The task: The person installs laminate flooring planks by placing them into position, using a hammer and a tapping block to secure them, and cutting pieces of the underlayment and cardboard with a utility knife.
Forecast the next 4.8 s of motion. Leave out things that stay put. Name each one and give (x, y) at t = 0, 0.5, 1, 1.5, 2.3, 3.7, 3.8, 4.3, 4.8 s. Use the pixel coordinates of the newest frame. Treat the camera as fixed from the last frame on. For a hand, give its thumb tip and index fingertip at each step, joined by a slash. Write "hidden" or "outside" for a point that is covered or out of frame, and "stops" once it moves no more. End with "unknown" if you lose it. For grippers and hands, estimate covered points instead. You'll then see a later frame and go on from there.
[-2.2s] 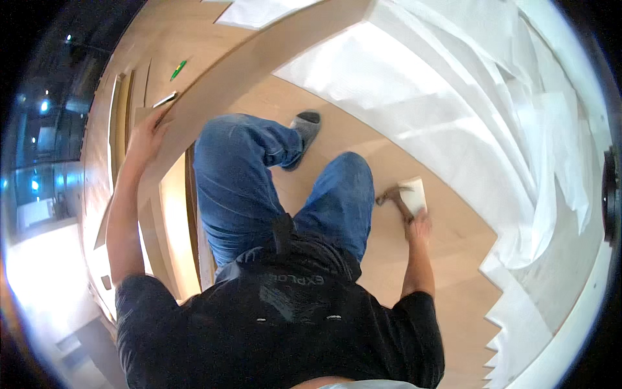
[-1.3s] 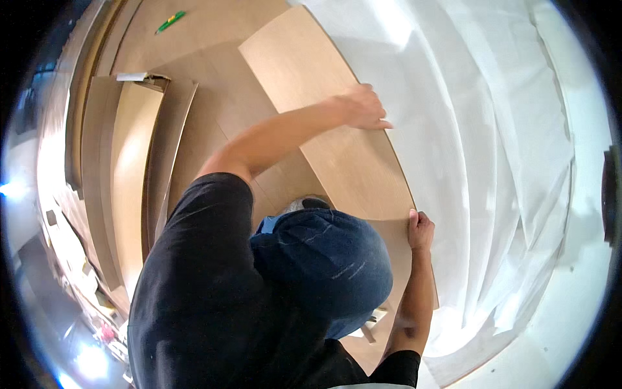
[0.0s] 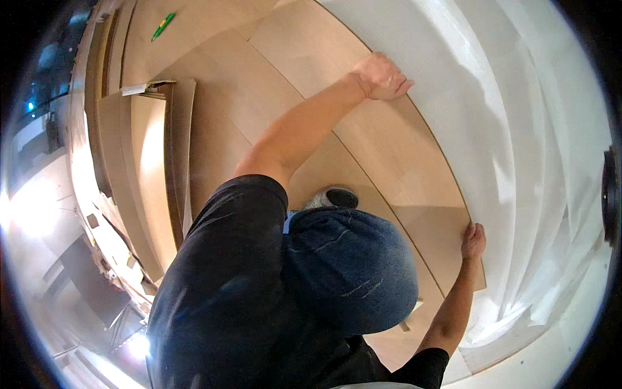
claw hammer: (405, 324) (405, 324) (405, 324) (391, 311) (422, 307) (480, 63) (479, 54) (489, 51) (451, 53)
white tapping block: (416, 306) (416, 306) (416, 306) (416, 306) (436, 296) (405, 68) (402, 69) stops
light wood laminate plank: (389, 156) (395, 173) (400, 181) (416, 173) (385, 145) stops
left hand: (409, 86)/(384, 89) (383, 67)/(368, 64) (381, 61)/(367, 59) (359, 136)/(367, 124) (361, 173)/(370, 159) (391, 26)/(390, 24) (391, 28)/(391, 24) (393, 33)/(398, 26) (391, 35)/(396, 32)
right hand: (472, 223)/(471, 230) (474, 237)/(472, 241) (460, 260)/(466, 259) (388, 305)/(391, 304) (416, 300)/(425, 304) (482, 82)/(493, 82) (483, 73)/(492, 70) (487, 71)/(494, 60) (468, 72)/(470, 56)

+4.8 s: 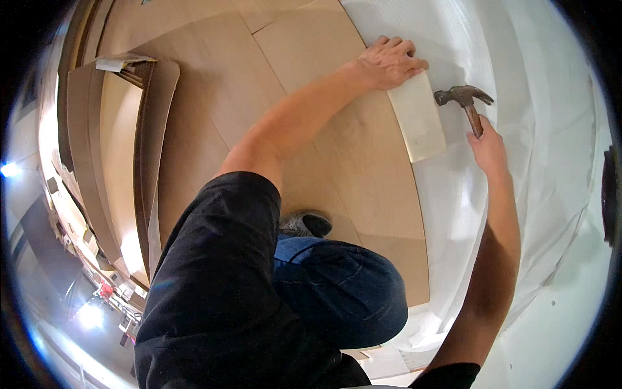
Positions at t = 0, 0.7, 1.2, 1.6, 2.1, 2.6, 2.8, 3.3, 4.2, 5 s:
claw hammer: (469, 107) (469, 112) (477, 252) (464, 256) (446, 269) (430, 280) (419, 276) (425, 263) (407, 313) (408, 309)
white tapping block: (417, 115) (413, 114) (430, 215) (432, 234) (430, 240) (430, 243) (427, 247) (429, 224) (410, 285) (406, 283)
left hand: (419, 71)/(425, 68) (415, 72)/(423, 68) (428, 200)/(446, 180) (426, 228)/(447, 210) (424, 232)/(446, 216) (392, 211)/(410, 203) (325, 167)/(343, 152) (269, 165)/(274, 140) (410, 276)/(418, 267) (384, 281)/(386, 276)
right hand: (478, 132)/(486, 116) (468, 139)/(477, 125) (471, 261)/(476, 258) (479, 266)/(480, 259) (478, 266)/(479, 259) (427, 280)/(432, 281) (420, 273)/(426, 274) (422, 251)/(429, 249) (395, 290)/(394, 291) (395, 294)/(394, 295)

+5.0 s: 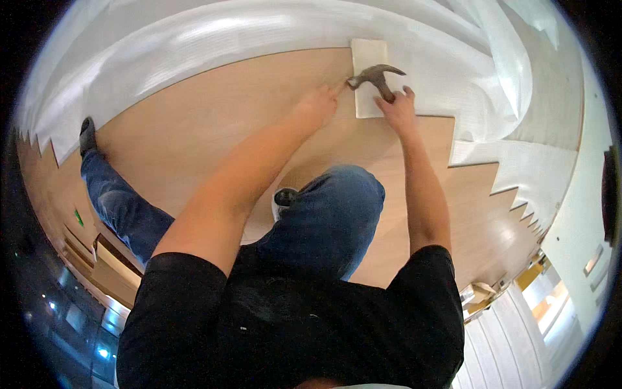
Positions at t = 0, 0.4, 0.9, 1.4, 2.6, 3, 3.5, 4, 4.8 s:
claw hammer: (380, 84) (413, 94) (436, 108) (419, 103) (411, 88) (382, 76) (204, 78) (173, 120) (173, 120)
white tapping block: (370, 76) (368, 74) (376, 75) (374, 74) (380, 76) (356, 79) (199, 87) (166, 120) (166, 120)
light wood laminate plank: (142, 281) (142, 281) (142, 281) (142, 281) (142, 281) (142, 281) (151, 286) (166, 272) (145, 272)
left hand: (326, 109)/(327, 104) (344, 101)/(348, 97) (364, 87)/(358, 77) (373, 80)/(361, 84) (282, 96)/(288, 91) (140, 320)/(136, 316) (146, 284)/(141, 281) (151, 265)/(139, 270) (127, 280)/(120, 272)
right hand: (376, 98)/(390, 99) (415, 107)/(419, 103) (423, 112)/(426, 113) (423, 112)/(425, 113) (400, 88)/(400, 87) (368, 75)/(374, 71) (222, 88)/(226, 72) (213, 88)/(218, 74) (78, 262)/(77, 265)

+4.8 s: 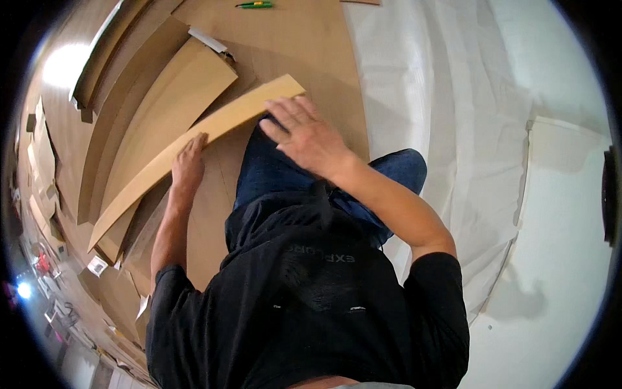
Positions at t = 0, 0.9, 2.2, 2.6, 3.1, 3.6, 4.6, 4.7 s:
light wood laminate plank: (185, 146) (406, 151) (317, 131) (327, 127) (365, 101) (365, 107) (354, 135) (354, 136)
white foam underlayment sheet: (447, 136) (447, 136) (395, 153) (407, 129) (434, 99) stops
left hand: (196, 152)/(204, 135) (269, 32)/(278, 22) (361, 100)/(347, 85) (362, 101)/(344, 87) (403, 98)/(389, 85) (403, 103)/(389, 93) (381, 84)/(371, 80) (380, 81)/(370, 76)
right hand: (286, 138)/(275, 122) (489, 215)/(491, 215) (428, 166)/(439, 174) (441, 155)/(450, 164) (407, 150)/(407, 162) (404, 154)/(403, 168) (401, 178)/(396, 183) (400, 176)/(396, 182)

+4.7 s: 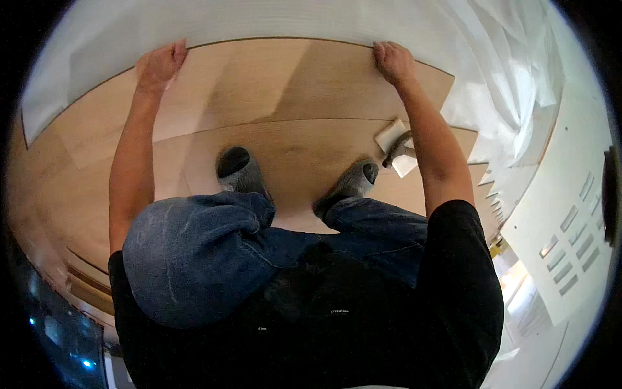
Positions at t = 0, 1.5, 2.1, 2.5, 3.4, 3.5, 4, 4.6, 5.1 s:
claw hammer: (402, 149) (403, 137) (188, 77) (243, 34) outside outside outside outside (316, 14)
white tapping block: (398, 148) (402, 124) (165, 50) (149, 48) (143, 47) (142, 48) (143, 47) (191, 36) (295, 41)
light wood laminate plank: (277, 80) (221, 97) (200, 93) stops
left hand: (182, 47)/(175, 57) (201, 44)/(194, 58) (157, 39)/(149, 28) (106, 49)/(108, 44) (104, 54)/(107, 44) (103, 54)/(108, 43) (107, 54)/(108, 44) (160, 39)/(148, 28) (281, 53)/(266, 24)
right hand: (374, 43)/(377, 49) (392, 151)/(399, 141) (213, 69)/(213, 56) (271, 38)/(287, 27) outside outside outside outside outside

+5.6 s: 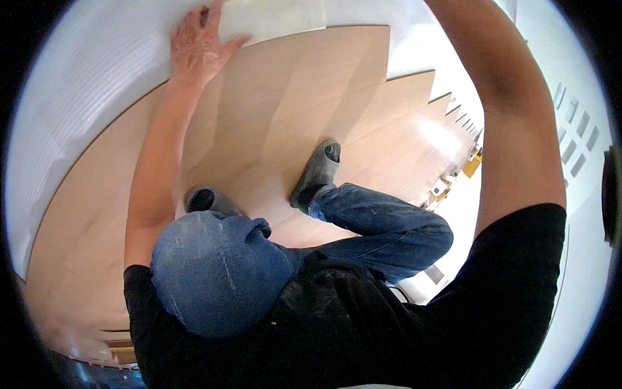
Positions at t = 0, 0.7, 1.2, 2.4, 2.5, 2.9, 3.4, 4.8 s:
claw hammer: outside (303, 11) (312, 24) (370, 53) (368, 53) (369, 51) (407, 57) (420, 57)
white tapping block: (275, 17) outside (304, 18) (379, 43) (376, 42) (378, 39) (377, 46) (380, 38)
left hand: (244, 34)/outside (184, 116)/(180, 106) (215, 281)/(205, 281) (323, 84)/(317, 71) (322, 83)/(316, 70) (350, 89)/(343, 82) (363, 71)/(369, 53) (374, 49)/(353, 42)
right hand: outside (319, 20)/(321, 6) (335, 36)/(330, 16) (372, 66)/(375, 62) (368, 67)/(372, 64) (369, 64)/(373, 62) (401, 66)/(401, 64) (408, 66)/(406, 66)

